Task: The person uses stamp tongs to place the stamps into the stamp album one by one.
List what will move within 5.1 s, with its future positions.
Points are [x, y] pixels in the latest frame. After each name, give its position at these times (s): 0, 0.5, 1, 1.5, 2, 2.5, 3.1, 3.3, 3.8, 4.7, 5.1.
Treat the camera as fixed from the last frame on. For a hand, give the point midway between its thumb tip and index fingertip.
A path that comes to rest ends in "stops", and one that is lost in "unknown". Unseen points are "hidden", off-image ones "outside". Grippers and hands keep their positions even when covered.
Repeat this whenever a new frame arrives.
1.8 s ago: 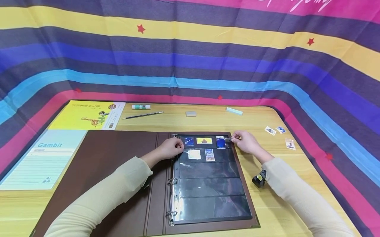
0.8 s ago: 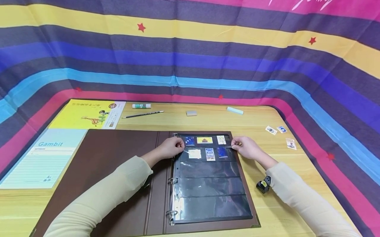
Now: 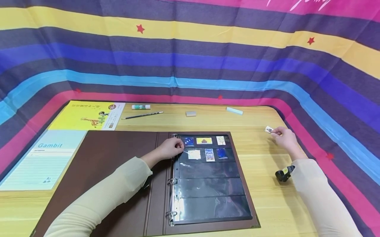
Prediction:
metal stamp tongs: [274, 132] [281, 133] [279, 134] [276, 130] [272, 129] [268, 126] [221, 141] [210, 147] [201, 148] [200, 158] [201, 161]
white stamp with dark gray picture: [270, 130] [270, 130] [270, 131] [268, 132] [266, 132] [258, 129] [211, 146] [201, 153] [193, 153] [194, 165] [193, 169]
left hand: [181, 151] [181, 151] [181, 151] [181, 151] [181, 151] [181, 150] [182, 162] [182, 164] stops
right hand: [274, 134] [287, 136] [286, 137] [281, 133] [277, 131] [274, 128] [224, 143] [212, 150] [204, 151] [203, 159] [203, 162]

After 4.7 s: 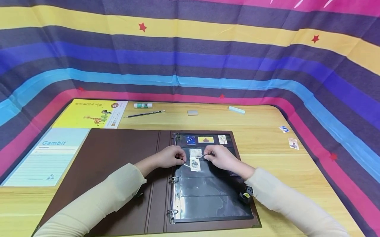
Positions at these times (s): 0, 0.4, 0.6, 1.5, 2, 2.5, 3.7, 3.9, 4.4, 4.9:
metal stamp tongs: [202, 157] [202, 160] [202, 160] [295, 142] [292, 148] [294, 142] [289, 150] [288, 144] [287, 144] [263, 135]
cream stamp with colorful figure: [294, 144] [294, 144] [294, 144] [294, 143] [290, 144] [286, 144] [281, 148] [280, 148] [280, 148] [253, 139]
right hand: [205, 158] [204, 161] [205, 161] [297, 145] [295, 153] [299, 147] [295, 154] [293, 149] [292, 147] [268, 137]

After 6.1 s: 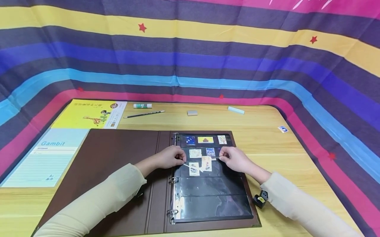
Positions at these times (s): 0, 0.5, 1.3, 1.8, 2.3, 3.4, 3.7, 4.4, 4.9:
metal stamp tongs: [216, 158] [212, 157] [242, 135] [288, 132] [284, 134] [282, 135] [275, 129] [227, 149] [225, 160]
white stamp with blue curved design: [283, 129] [283, 129] [283, 129] [283, 129] [282, 130] [273, 133] [267, 128] [218, 154] [218, 165]
right hand: [220, 158] [215, 159] [245, 137] [291, 135] [287, 138] [288, 140] [281, 132] [232, 152] [231, 161]

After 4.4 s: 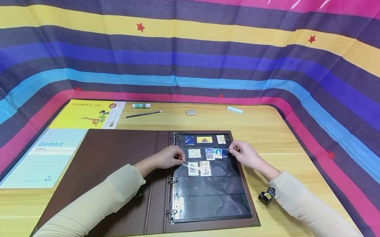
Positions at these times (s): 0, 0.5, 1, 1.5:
metal stamp tongs: [226, 149] [224, 159] [222, 158] [234, 145]
white stamp with blue curved design: [217, 153] [217, 165] stops
right hand: [231, 152] [230, 161] [226, 160] [238, 149]

